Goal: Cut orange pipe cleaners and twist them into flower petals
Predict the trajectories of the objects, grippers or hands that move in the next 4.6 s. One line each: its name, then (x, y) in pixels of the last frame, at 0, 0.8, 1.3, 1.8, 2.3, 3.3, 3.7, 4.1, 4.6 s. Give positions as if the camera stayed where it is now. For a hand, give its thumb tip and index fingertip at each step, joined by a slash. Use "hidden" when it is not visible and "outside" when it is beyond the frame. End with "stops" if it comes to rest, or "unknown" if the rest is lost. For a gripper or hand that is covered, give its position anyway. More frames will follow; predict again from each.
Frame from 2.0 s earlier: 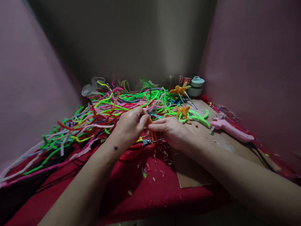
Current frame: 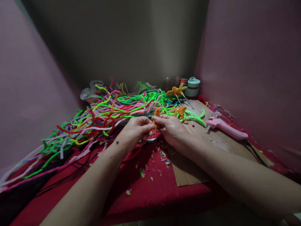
orange pipe cleaner: (157, 117) (156, 115) (153, 116) (152, 118) (151, 119) (153, 114) (152, 116) (155, 119) (155, 117)
left hand: (156, 125)/(152, 128) (154, 121)/(155, 121) (150, 119)/(151, 118) (151, 122)/(149, 119) (147, 125)/(148, 121) (150, 120)/(153, 120) (146, 121)/(148, 124) (146, 128)/(151, 126) (151, 121)/(147, 121)
right hand: (152, 117)/(154, 119) (155, 118)/(157, 117) (152, 123)/(155, 122) (149, 124)/(150, 125) (150, 127)/(150, 128) (152, 121)/(153, 123) (152, 123)/(153, 124) (150, 126)/(152, 125) (149, 121)/(150, 123)

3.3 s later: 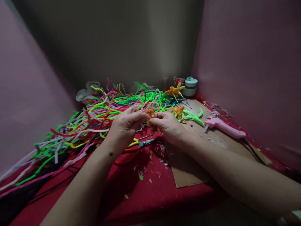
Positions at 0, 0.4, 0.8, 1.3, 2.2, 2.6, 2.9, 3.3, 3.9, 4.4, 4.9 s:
orange pipe cleaner: (150, 115) (150, 116) (153, 120) (152, 117) (153, 117) (151, 120) (150, 121) (150, 120) (151, 120) (144, 111) (145, 112)
left hand: (147, 120)/(150, 121) (143, 122)/(146, 125) (143, 129)/(149, 127) (149, 122)/(145, 122) (150, 125)/(150, 126) (150, 129)/(148, 118) (143, 133)/(146, 127) (145, 129)/(146, 122) (154, 128)/(150, 126) (144, 118)/(141, 121) (148, 121)/(146, 123)
right hand: (150, 122)/(151, 124) (150, 124)/(151, 125) (148, 127)/(150, 126) (147, 122)/(148, 124) (149, 120)/(150, 120) (149, 122)/(150, 120) (149, 117)/(152, 118) (148, 118)/(151, 119) (150, 116)/(155, 121) (146, 127)/(147, 128) (151, 112)/(153, 114)

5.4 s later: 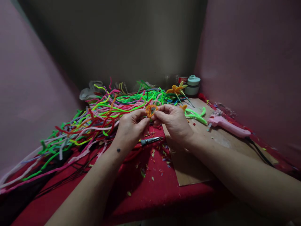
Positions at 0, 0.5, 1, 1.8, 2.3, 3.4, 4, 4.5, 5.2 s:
orange pipe cleaner: (150, 110) (150, 111) (156, 116) (155, 116) (154, 114) (151, 114) (149, 118) (146, 126) (149, 122)
left hand: (153, 121)/(153, 120) (154, 120)/(151, 121) (157, 126)/(150, 126) (157, 125)/(152, 130) (155, 126)/(153, 124) (149, 125)/(150, 118) (150, 119)/(149, 120) (146, 124)/(145, 127) (146, 124)/(145, 128)
right hand: (154, 112)/(156, 114) (151, 118)/(156, 121) (155, 110)/(157, 114) (155, 110)/(159, 113) (153, 114)/(156, 115) (147, 120)/(150, 124) (146, 125)/(153, 132) (142, 133)/(150, 136) (143, 132)/(152, 136)

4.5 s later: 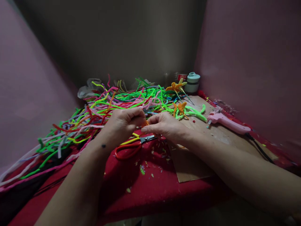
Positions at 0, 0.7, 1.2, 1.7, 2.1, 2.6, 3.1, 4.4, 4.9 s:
orange pipe cleaner: (145, 123) (148, 119) (149, 117) (148, 118) hidden hidden hidden (155, 108) (157, 107)
left hand: (145, 121)/(144, 124) (145, 121)/(144, 126) (149, 116)/(149, 116) (148, 117)/(148, 116) (146, 117)/(147, 120) (147, 118)/(147, 121) (146, 107)/(145, 113) (154, 117)/(151, 122) (158, 117)/(155, 121)
right hand: (141, 130)/(149, 133) (142, 129)/(151, 133) (145, 122)/(150, 129) (144, 124)/(149, 130) (147, 122)/(153, 131) (145, 125)/(151, 134) (143, 116)/(148, 121) (150, 113)/(154, 116) (152, 112)/(159, 115)

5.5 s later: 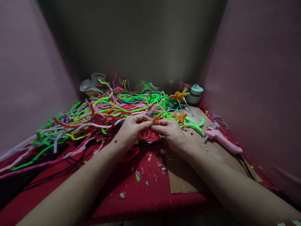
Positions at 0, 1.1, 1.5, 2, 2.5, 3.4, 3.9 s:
orange pipe cleaner: (156, 121) (153, 136) (151, 132) (153, 133) (157, 138) (148, 130) (149, 127)
left hand: (154, 123)/(152, 125) (153, 124)/(152, 126) (154, 126)/(152, 127) (155, 127)/(153, 130) (154, 127)/(152, 128) (148, 130)/(147, 130) (148, 128)/(147, 129)
right hand: (151, 127)/(152, 130) (150, 129)/(153, 131) (150, 130)/(154, 130) (153, 131)/(156, 130) (151, 131)/(153, 132) (149, 132)/(146, 137) (148, 132)/(147, 135)

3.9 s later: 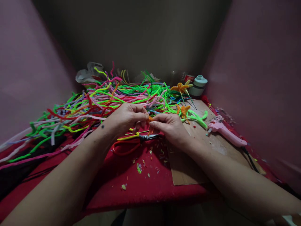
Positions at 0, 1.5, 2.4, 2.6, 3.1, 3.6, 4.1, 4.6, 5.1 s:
orange pipe cleaner: (150, 119) (156, 113) (155, 113) (156, 113) (160, 114) (161, 114) (158, 113) (158, 113) (152, 114)
left hand: (149, 120)/(148, 120) (156, 123)/(152, 128) (155, 120)/(152, 124) (155, 119)/(152, 123) (154, 120)/(153, 124) (154, 122)/(155, 122) (156, 120)/(154, 122) (159, 122)/(157, 122) (157, 120)/(154, 125)
right hand: (149, 124)/(149, 127) (153, 119)/(157, 120) (155, 117)/(156, 120) (156, 117)/(157, 118) (159, 122)/(162, 123) (159, 121)/(161, 122) (157, 118)/(160, 119) (156, 114)/(157, 115) (158, 112)/(155, 116)

